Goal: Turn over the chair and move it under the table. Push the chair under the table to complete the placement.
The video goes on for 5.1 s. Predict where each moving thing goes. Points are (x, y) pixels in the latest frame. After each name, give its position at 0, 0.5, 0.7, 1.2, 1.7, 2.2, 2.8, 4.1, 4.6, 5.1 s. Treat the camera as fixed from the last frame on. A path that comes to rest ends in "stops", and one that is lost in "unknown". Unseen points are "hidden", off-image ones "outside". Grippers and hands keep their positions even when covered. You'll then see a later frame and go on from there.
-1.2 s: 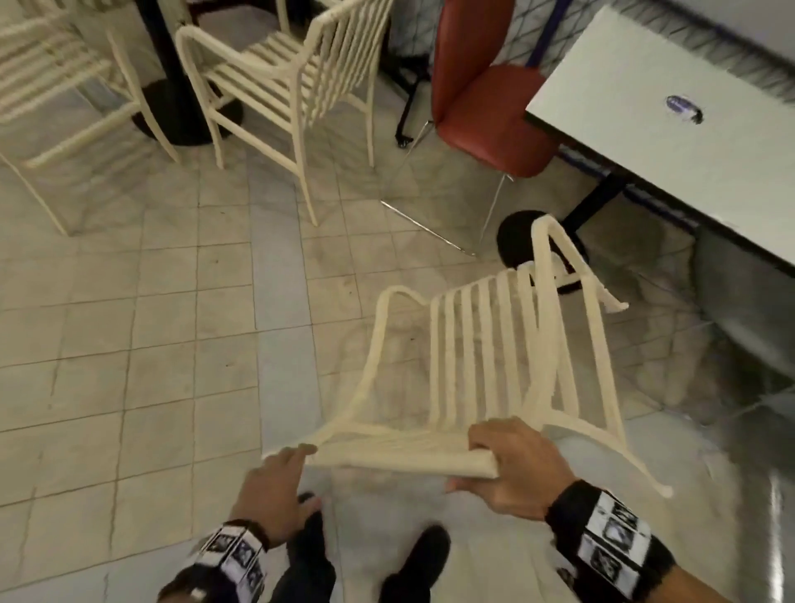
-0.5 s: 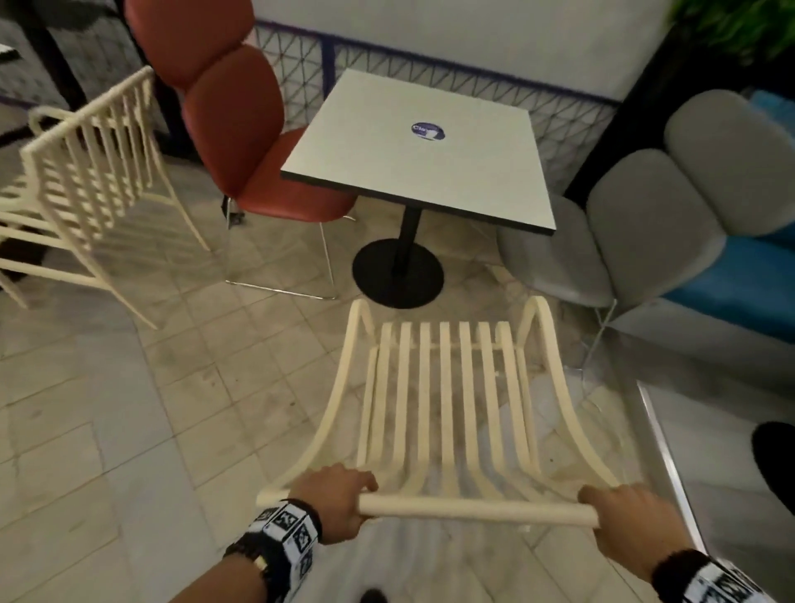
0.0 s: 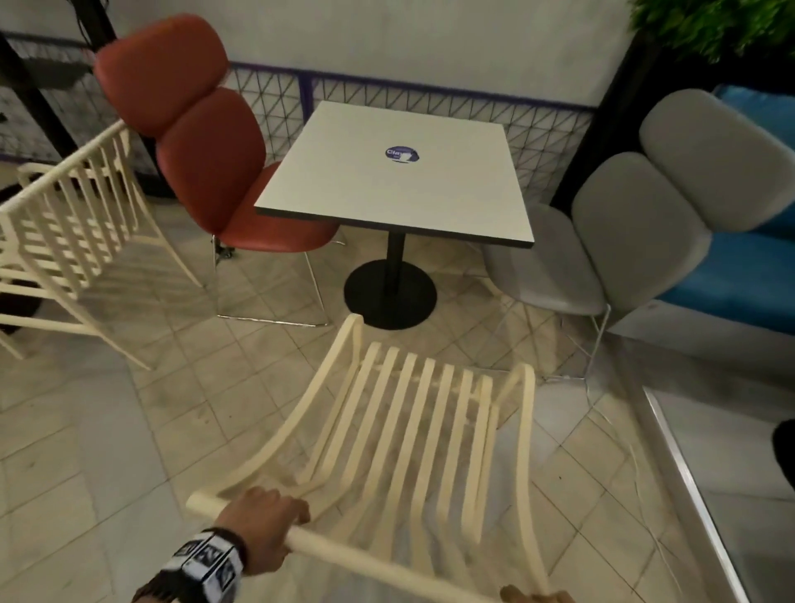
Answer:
white slatted armchair: hidden hidden hidden (362, 308) (361, 303) (360, 280) (365, 272) (371, 271) (376, 266) (379, 266)

